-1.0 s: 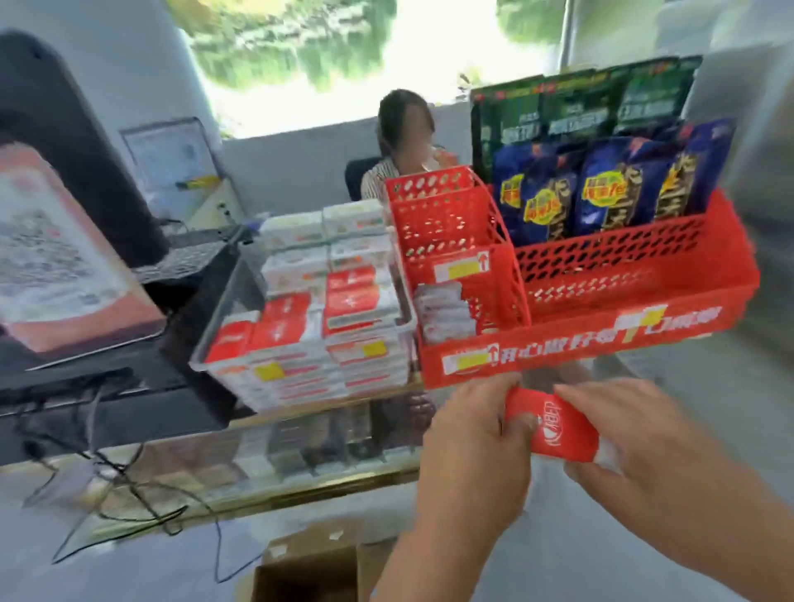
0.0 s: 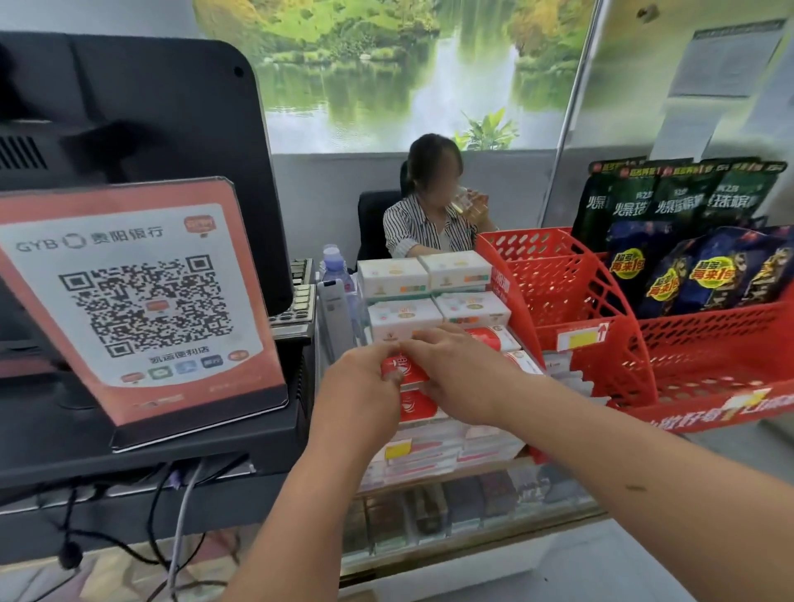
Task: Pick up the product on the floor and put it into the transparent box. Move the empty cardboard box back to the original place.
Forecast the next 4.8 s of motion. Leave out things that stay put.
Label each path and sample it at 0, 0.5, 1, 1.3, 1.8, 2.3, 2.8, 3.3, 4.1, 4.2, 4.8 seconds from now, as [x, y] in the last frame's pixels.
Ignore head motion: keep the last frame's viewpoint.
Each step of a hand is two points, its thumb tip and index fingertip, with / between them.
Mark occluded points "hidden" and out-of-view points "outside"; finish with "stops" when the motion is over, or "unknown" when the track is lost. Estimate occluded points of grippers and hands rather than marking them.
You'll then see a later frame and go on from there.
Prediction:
red and white tissue pack: [407, 369] [401, 360] [417, 352] [412, 353] [412, 353] [412, 353] hidden hidden hidden hidden hidden
left hand: [396, 367]/[407, 342] [406, 360]/[412, 340] [422, 364]/[410, 349] [414, 367]/[393, 337] [414, 373]/[392, 341] [450, 421]/[436, 385] outside outside outside outside outside
right hand: [420, 374]/[393, 338] [423, 373]/[400, 353] [463, 363]/[467, 338] [464, 365]/[471, 341] [471, 362]/[475, 342] [480, 431]/[480, 403] outside outside outside outside outside

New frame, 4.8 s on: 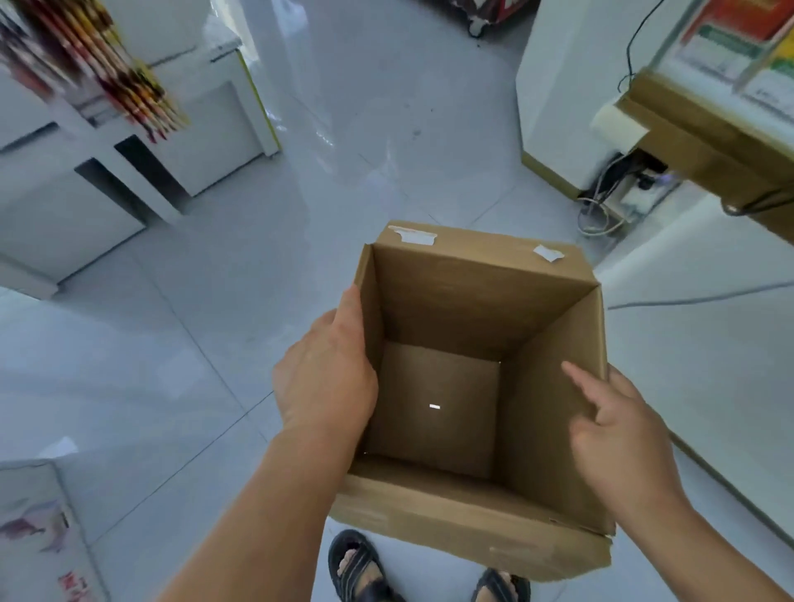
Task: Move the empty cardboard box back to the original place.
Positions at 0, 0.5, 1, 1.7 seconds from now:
open brown cardboard box: [469, 397] [302, 304] [75, 206] outside
left hand: [338, 337]/[347, 281] [123, 283]/[125, 215] outside outside
right hand: [584, 413]/[564, 356] [407, 289]/[378, 243] [166, 156]/[133, 124] [48, 190]/[28, 176]

